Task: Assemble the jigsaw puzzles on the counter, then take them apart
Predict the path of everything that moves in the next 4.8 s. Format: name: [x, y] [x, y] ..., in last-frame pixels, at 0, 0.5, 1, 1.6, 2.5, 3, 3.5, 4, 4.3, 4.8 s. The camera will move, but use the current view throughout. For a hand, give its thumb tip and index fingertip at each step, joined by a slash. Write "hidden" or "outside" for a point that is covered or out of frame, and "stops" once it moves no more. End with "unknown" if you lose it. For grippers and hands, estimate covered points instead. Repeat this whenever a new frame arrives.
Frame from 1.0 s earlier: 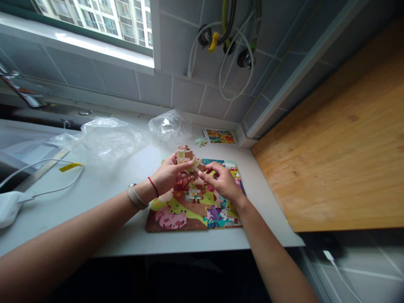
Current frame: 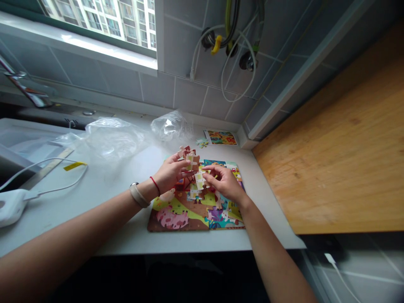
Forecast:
pink and brown cow jigsaw piece: hidden hidden hidden hidden [225, 183] [226, 187] [224, 187] [227, 190] [230, 190] [226, 189]
left hand: [195, 162]/[192, 155] [200, 165]/[200, 159] [199, 163]/[199, 157] [196, 156]/[201, 150] [204, 194]/[204, 189] [204, 193]/[203, 188] [204, 193]/[204, 188] [204, 194]/[205, 188] [205, 194]/[206, 189] [205, 198]/[206, 189]
right hand: [204, 174]/[201, 170] [204, 172]/[204, 161] [203, 171]/[203, 170] [206, 169]/[205, 164] [228, 177]/[223, 177] [226, 181]/[222, 182] [225, 181]/[230, 179] [235, 198]/[233, 186] [242, 197]/[239, 190] [234, 199]/[226, 191]

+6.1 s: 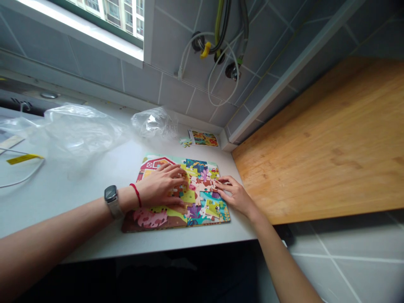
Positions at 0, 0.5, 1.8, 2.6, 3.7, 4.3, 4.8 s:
yellow-green jigsaw piece: [213, 208] [213, 208] [213, 208] [213, 208] [215, 203] [211, 162] [202, 172]
right hand: [219, 190]/[213, 184] [219, 190]/[212, 185] [211, 189]/[210, 188] [218, 188]/[213, 182] [219, 202]/[220, 198] [213, 158]/[215, 159] [204, 167]/[207, 168]

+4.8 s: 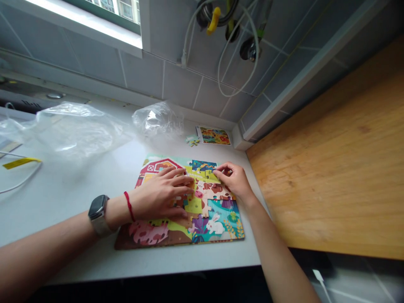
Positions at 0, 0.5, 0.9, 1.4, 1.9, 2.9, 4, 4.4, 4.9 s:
brown fence corner jigsaw piece: hidden hidden hidden hidden hidden hidden hidden [195, 184] [217, 161]
left hand: [188, 215]/[194, 195] [188, 216]/[194, 195] [188, 215]/[195, 196] [188, 216]/[193, 196] [187, 213]/[194, 193] [188, 197]/[191, 187] [187, 189]/[196, 166] [185, 192]/[200, 176] [183, 178]/[191, 168]
right hand: [213, 171]/[216, 171] [211, 179]/[210, 170] [209, 180]/[209, 171] [213, 178]/[210, 169] [215, 172]/[215, 162] [212, 179]/[212, 175] [206, 175]/[202, 172] [194, 188]/[198, 187] [217, 171]/[224, 155]

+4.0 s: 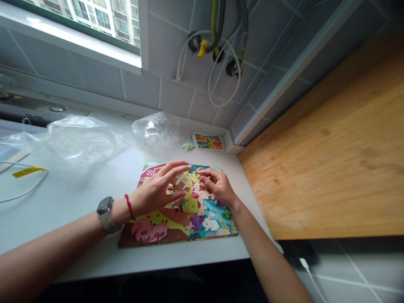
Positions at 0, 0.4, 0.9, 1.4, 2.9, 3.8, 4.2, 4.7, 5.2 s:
brown fence corner jigsaw piece: hidden [191, 185] [210, 164] [208, 169] [212, 165] [224, 205] stops
left hand: [184, 190]/[191, 168] [182, 192]/[195, 177] [180, 180]/[187, 171] [177, 180]/[184, 180] [184, 195]/[177, 200] stops
right hand: [200, 177]/[197, 174] [190, 188]/[194, 188] [210, 172]/[216, 158] [211, 170]/[212, 157] [213, 168]/[215, 159] [225, 201]/[224, 196] [225, 203]/[223, 197] [220, 210]/[222, 199] [219, 212]/[221, 201]

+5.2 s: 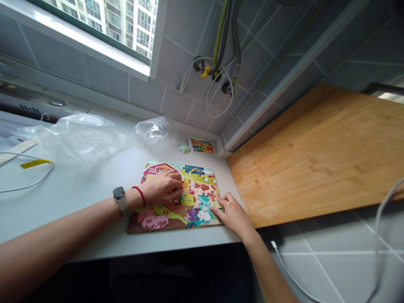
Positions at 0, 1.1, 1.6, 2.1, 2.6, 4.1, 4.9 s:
brown fence corner jigsaw piece: [214, 202] [208, 203] [206, 206] [193, 215] [193, 217] [219, 217] [219, 218]
left hand: [184, 191]/[177, 194] [184, 191]/[177, 194] [184, 191]/[176, 194] [184, 191]/[176, 194] [185, 191]/[176, 194] [178, 162]/[174, 177] [174, 156]/[179, 169]
right hand: [211, 206]/[213, 197] [199, 207]/[202, 194] [200, 212]/[202, 197] [189, 223]/[193, 205] [191, 227]/[193, 206] [219, 218]/[218, 205] [188, 191]/[189, 190]

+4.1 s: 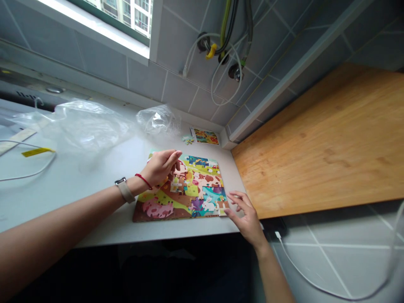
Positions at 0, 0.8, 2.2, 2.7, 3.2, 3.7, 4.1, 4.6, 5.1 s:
brown and green fence jigsaw piece: hidden [185, 180] [214, 184] [218, 184] [218, 188] [214, 196] [214, 197] [211, 205] [214, 205]
left hand: [182, 152]/[178, 167] [177, 146]/[183, 159] [184, 157]/[185, 169] [185, 158]/[185, 170] [185, 159]/[185, 170] [186, 159]/[185, 171] [186, 161]/[185, 172] [186, 161]/[185, 172] [198, 223]/[212, 211]
right hand: [224, 209]/[222, 196] [193, 182]/[193, 181] [220, 182]/[222, 180] [220, 189]/[220, 178] [222, 188]/[225, 185] [214, 190]/[214, 189] [216, 191]/[216, 190] [218, 200]/[216, 196] [222, 215]/[217, 203]

